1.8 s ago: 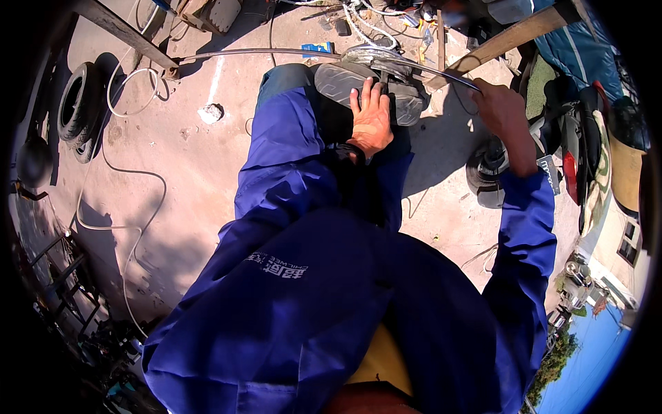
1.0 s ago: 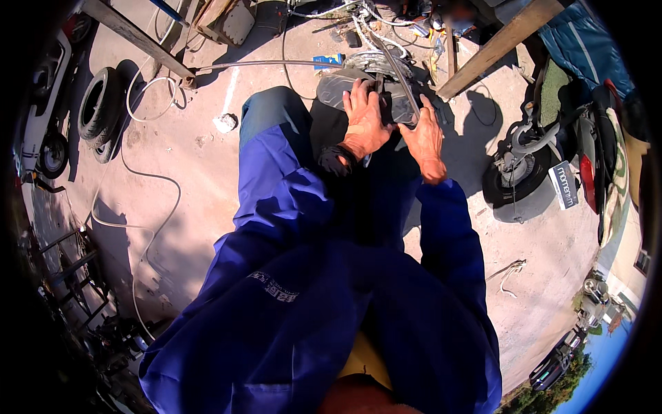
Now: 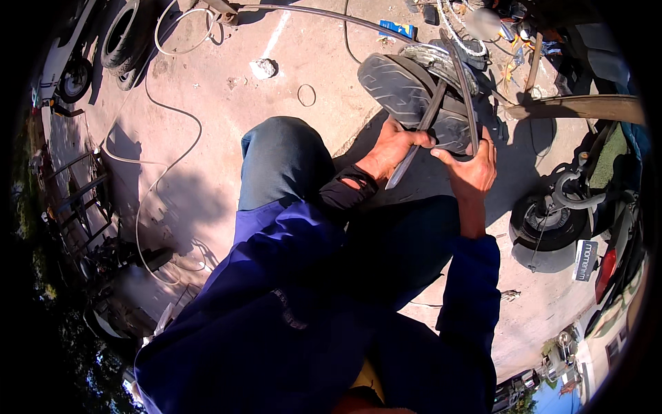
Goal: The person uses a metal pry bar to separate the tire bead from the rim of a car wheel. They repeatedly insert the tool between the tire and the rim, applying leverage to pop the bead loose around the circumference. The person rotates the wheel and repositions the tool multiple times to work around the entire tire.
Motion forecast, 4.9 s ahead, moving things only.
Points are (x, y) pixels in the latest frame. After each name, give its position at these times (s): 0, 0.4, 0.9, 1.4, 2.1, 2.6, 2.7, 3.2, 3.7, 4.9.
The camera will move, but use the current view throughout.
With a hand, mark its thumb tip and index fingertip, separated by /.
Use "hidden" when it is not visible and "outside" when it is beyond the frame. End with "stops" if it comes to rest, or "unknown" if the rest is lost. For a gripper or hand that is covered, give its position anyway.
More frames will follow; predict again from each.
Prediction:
black rubber tire: (419, 101) (358, 145) (342, 137) (344, 155) (357, 158) (353, 149) (352, 154) (351, 162) (351, 156) (357, 162)
silver metal wheel rim: (439, 66) (374, 115) (352, 112) (352, 125) (362, 124) (364, 122) (363, 126) (359, 128) (357, 121) (365, 128)
flat metal pry bar: (464, 91) (395, 108) (372, 112) (375, 116) (416, 115) (389, 141) (385, 148) (377, 155) (376, 160) (385, 148)
curved metal pry bar: (420, 132) (366, 169) (340, 130) (348, 144) (356, 140) (346, 131) (345, 136) (350, 136) (348, 139) (350, 142)
left hand: (427, 137)/(426, 131) (376, 158)/(380, 159) (345, 143)/(334, 148) (361, 176)/(345, 149) (377, 176)/(361, 147) (361, 167)/(346, 137) (364, 171)/(345, 138) (368, 182)/(354, 147) (368, 182)/(356, 149) (362, 180)/(347, 140)
right hand: (434, 150)/(475, 132) (392, 175)/(420, 152) (366, 163)/(395, 142) (381, 170)/(406, 143) (453, 112)/(455, 110) (394, 170)/(404, 154) (385, 173)/(398, 151) (369, 198)/(383, 171) (375, 190)/(383, 166) (391, 165)/(395, 154)

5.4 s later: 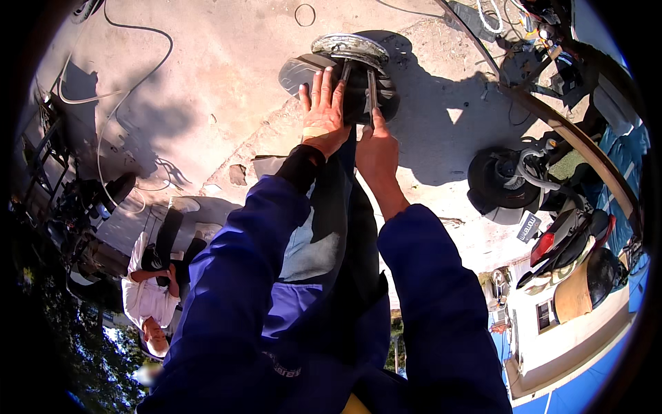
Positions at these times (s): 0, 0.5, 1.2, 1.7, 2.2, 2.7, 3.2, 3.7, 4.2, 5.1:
black rubber tire: (339, 90) (334, 84) (327, 91) (335, 88) (332, 58) outside stops
silver metal wheel rim: (350, 50) (352, 49) (360, 27) outside outside outside outside outside outside outside
flat metal pry bar: (372, 99) (369, 96) (369, 93) (382, 156) (375, 173) (363, 92) (381, 55) hidden hidden hidden
curved metal pry bar: (344, 78) (333, 77) (328, 70) (341, 65) (313, 26) (256, 32) (350, 59) hidden hidden hidden
left hand: (348, 120)/(341, 79) (332, 116)/(332, 75) (317, 104)/(325, 69) (299, 97)/(328, 65) (293, 73)/(290, 36) (264, 79)/(263, 76) (373, 130)/(370, 97) (385, 147)/(376, 129) (415, 16)/(400, 3) outside
right hand: (367, 126)/(376, 109) (368, 121)/(374, 109) (345, 126)/(367, 109) (367, 167)/(367, 162) (364, 193)/(362, 189) (356, 123)/(348, 123) (386, 95)/(383, 87) unknown

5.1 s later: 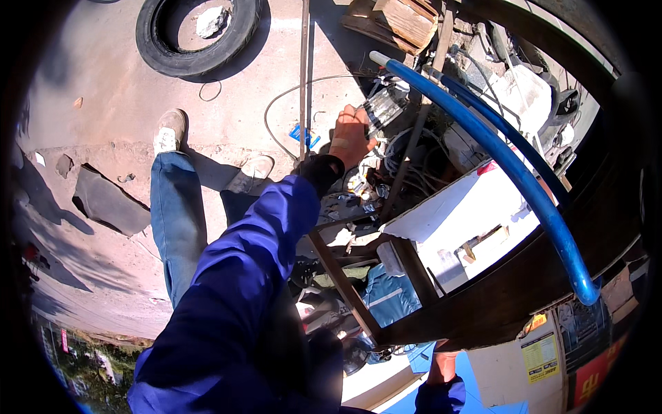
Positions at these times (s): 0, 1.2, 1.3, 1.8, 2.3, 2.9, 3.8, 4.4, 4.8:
silver metal wheel rim: (385, 106) outside hidden hidden hidden hidden hidden hidden hidden

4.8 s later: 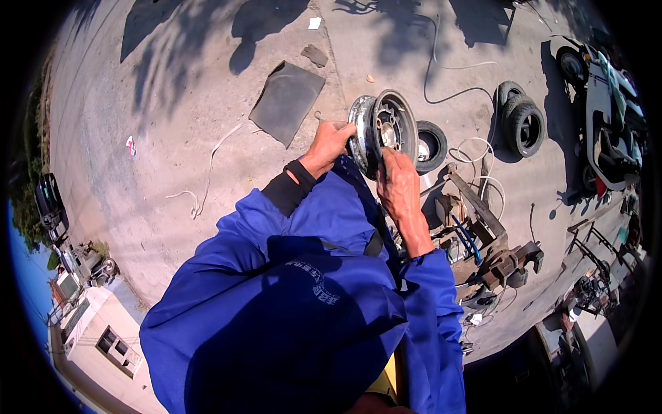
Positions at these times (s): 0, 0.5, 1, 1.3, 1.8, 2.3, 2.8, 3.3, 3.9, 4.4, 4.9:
silver metal wheel rim: (382, 131) (381, 133) (394, 133) (411, 142) (415, 157) (441, 170) (483, 184) (488, 198) (499, 229) (507, 262) (535, 289)
left hand: (355, 127)/(360, 137) (357, 125)/(355, 138) (375, 139)/(369, 140) (392, 150)/(384, 147) (388, 125)/(390, 139) (403, 127)/(408, 127) (413, 172)/(427, 158) (441, 170)/(447, 160) (463, 171)/(469, 171) (481, 195)/(485, 199) (504, 218)/(506, 218)
right hand: (383, 168)/(384, 149) (393, 172)/(396, 154) (401, 183)/(407, 167) (409, 193)/(415, 176) (411, 190)/(411, 175) (455, 165)/(446, 157) (504, 179)/(490, 170) (510, 191)/(498, 180) (476, 221)/(479, 204) (449, 244)/(478, 238) (465, 264)/(499, 261)

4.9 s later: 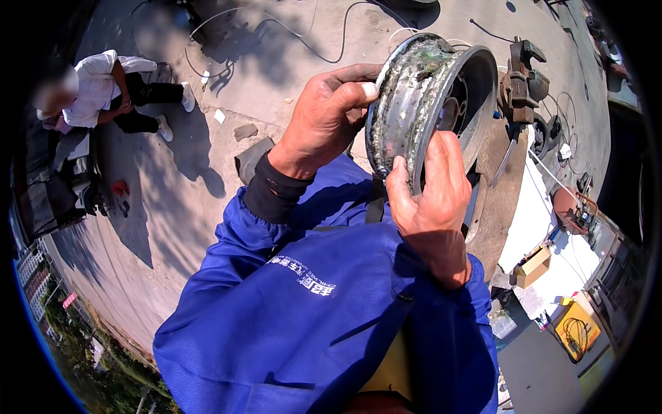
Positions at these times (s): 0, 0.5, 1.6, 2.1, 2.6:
silver metal wheel rim: (430, 112) (451, 99) (505, 239) (495, 238) (498, 239)
left hand: (368, 91)/(392, 80) (387, 110)/(395, 81) (350, 166)/(348, 153) (283, 205)/(276, 200) (248, 163)/(247, 164)
right hand: (401, 164)/(420, 123) (409, 164)/(426, 126) (484, 227)/(493, 221) (470, 225)/(487, 222) (434, 177)/(441, 176)

